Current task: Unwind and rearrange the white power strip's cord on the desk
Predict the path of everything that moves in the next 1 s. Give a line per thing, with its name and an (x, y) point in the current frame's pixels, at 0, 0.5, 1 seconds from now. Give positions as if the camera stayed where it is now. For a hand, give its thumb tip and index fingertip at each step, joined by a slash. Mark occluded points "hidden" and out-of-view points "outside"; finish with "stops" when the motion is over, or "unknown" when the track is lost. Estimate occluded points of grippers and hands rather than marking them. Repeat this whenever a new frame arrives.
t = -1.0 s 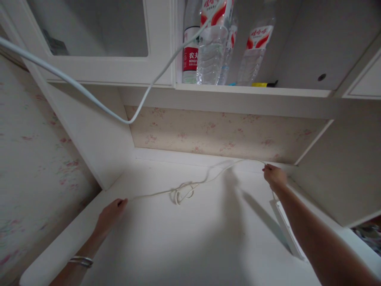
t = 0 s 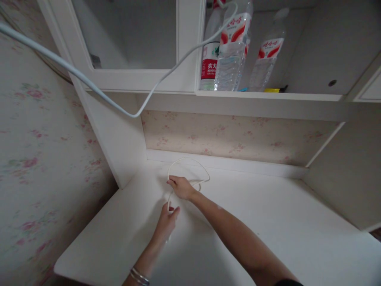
white power strip with cord: (205, 203) (200, 221) (185, 214)
left hand: (177, 206)/(172, 204) (172, 188)/(173, 187) (171, 187)/(173, 178)
right hand: (170, 180)/(169, 185) (194, 215)/(193, 199) (188, 216)/(188, 204)

